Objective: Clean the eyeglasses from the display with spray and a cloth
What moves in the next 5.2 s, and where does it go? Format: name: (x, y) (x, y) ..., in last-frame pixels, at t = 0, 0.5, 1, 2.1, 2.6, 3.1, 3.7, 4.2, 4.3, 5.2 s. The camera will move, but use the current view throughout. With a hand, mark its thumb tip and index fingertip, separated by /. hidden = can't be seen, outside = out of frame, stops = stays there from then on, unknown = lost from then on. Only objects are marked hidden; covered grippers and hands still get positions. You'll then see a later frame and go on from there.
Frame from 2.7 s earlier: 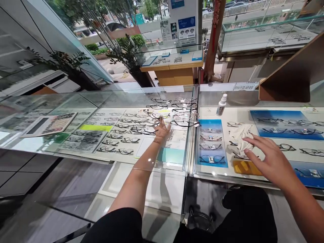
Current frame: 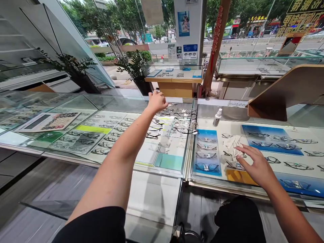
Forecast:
thin-framed eyeglasses: (160, 95) (145, 127) (147, 130) (158, 112) (160, 111) (160, 112) (161, 111) hidden hidden hidden
left hand: (170, 102)/(166, 105) (149, 132)/(148, 130) (147, 132)/(148, 131) (156, 117)/(158, 117) (162, 116)/(160, 116) (158, 116)/(157, 117) (157, 115)/(159, 115) (150, 124)/(152, 123) (151, 123)/(154, 122) (148, 128)/(151, 128)

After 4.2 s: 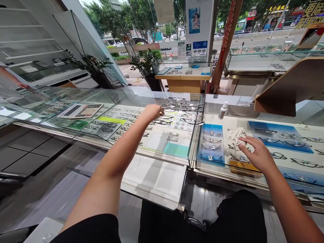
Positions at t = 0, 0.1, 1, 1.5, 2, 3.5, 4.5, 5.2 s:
dark-rimmed eyeglasses: (191, 122) (191, 122) (191, 122) (191, 122) (195, 121) (228, 104) (229, 103) (223, 97)
left hand: (161, 115)/(163, 115) (162, 115)/(164, 114) (159, 119)/(161, 119) (165, 117)/(167, 116) (192, 120)/(192, 121) (228, 104)/(225, 108) (228, 105)/(225, 107) (223, 99)/(219, 102)
right hand: (240, 144)/(237, 140) (240, 144)/(237, 139) (239, 145)/(237, 140) (238, 147)/(235, 142) (239, 147)/(235, 143) (229, 107)/(229, 111) (235, 103)/(254, 92) (238, 113)/(241, 101)

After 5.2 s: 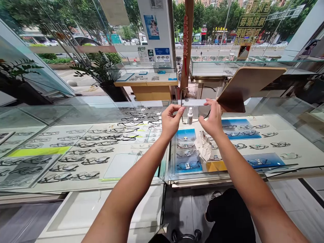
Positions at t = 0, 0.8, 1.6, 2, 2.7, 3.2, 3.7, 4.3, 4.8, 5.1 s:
dark-rimmed eyeglasses: (186, 105) (195, 108) (207, 111) (201, 111) (194, 113) (203, 109) (214, 104) (218, 103) (212, 105) (207, 110)
small white spray bottle: (190, 116) (190, 116) (186, 111) (178, 112) (180, 113) (187, 117) (185, 116) (187, 115) stops
beige cleaning cloth: (203, 146) (203, 146) (203, 146) (203, 146) (203, 146) (203, 146) (203, 146) (203, 146) (195, 142) (189, 133)
left hand: (185, 107)/(183, 110) (195, 111)/(194, 112) (193, 119)/(192, 115) (182, 108)/(182, 109) (185, 108)/(183, 118) (193, 114)/(190, 121) (189, 121)/(187, 118) (202, 128)/(192, 130) (202, 136)/(192, 138) (186, 110)/(182, 117)
right hand: (203, 118)/(203, 106) (191, 117)/(189, 111) (203, 108)/(200, 109) (196, 114)/(194, 119) (192, 120)/(190, 125) (200, 110)/(195, 113) (213, 102)/(208, 104) (217, 100)/(211, 102) (212, 102)/(207, 105) (203, 109)/(198, 112)

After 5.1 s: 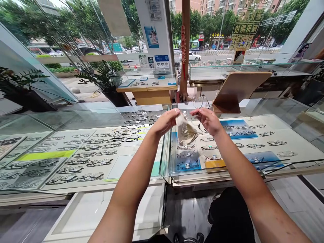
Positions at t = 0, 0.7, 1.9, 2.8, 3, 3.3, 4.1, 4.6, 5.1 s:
dark-rimmed eyeglasses: (202, 111) (199, 106) (198, 105) (195, 105) (192, 103) (193, 104) (188, 114) (187, 116) (187, 118)
beige cleaning cloth: (186, 131) (191, 127) (194, 127) (191, 126) (186, 123) (185, 123) (181, 120) (181, 120) (180, 125)
left hand: (183, 111)/(180, 117) (190, 113)/(186, 118) (198, 123)/(198, 121) (195, 119)/(194, 119) (185, 111)/(188, 117) (180, 108)/(181, 117) (178, 105)/(173, 111) (178, 108)/(177, 107) (184, 110)/(179, 116)
right hand: (198, 109)/(194, 113) (193, 112)/(189, 114) (196, 110)/(191, 113) (193, 112)/(192, 116) (186, 109)/(186, 114) (194, 106)/(192, 111) (185, 115)/(185, 120) (185, 118)/(184, 122) (183, 120)/(184, 125)

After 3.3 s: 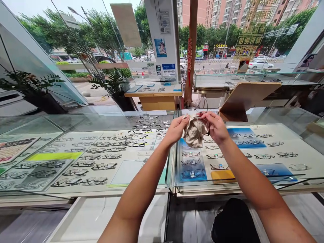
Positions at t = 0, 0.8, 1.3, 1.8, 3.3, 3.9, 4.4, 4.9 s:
dark-rimmed eyeglasses: (204, 113) (198, 122) (196, 124) (196, 126) (194, 124) stops
left hand: (190, 116)/(190, 125) (188, 114)/(182, 119) (188, 116)/(186, 115) (194, 118)/(188, 123) (192, 117)/(188, 118) (194, 119)/(191, 121) (196, 120)/(191, 121) (194, 121)/(193, 119)
right hand: (204, 115)/(202, 119) (195, 124)/(194, 128) (195, 127)/(193, 130) (194, 129)/(193, 133) (192, 128)/(191, 133) (191, 128)/(190, 133) (191, 129)/(190, 134) (195, 124)/(197, 131)

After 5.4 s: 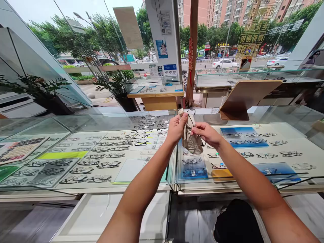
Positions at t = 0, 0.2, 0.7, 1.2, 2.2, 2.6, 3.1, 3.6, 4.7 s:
dark-rimmed eyeglasses: (194, 126) (193, 123) (203, 116) (212, 114) (196, 98) (191, 86) (178, 75) (181, 77) (183, 77)
beige cleaning cloth: (190, 135) (191, 131) (203, 130) (198, 134) (168, 98) (157, 94) (146, 89) (149, 93) (150, 93)
left hand: (189, 113)/(188, 122) (185, 111)/(186, 117) (202, 125)/(198, 126) (197, 124)/(195, 125) (195, 108)/(184, 77) (185, 98)/(167, 74) (175, 91)/(153, 71) (173, 96)/(160, 72) (173, 92)/(163, 73)
right hand: (192, 129)/(192, 135) (195, 124)/(196, 131) (203, 118)/(202, 125) (212, 112)/(211, 119) (199, 95)/(202, 109) (220, 67)/(212, 80) (194, 87)/(201, 68) (200, 86)/(206, 67) (202, 88)/(207, 70)

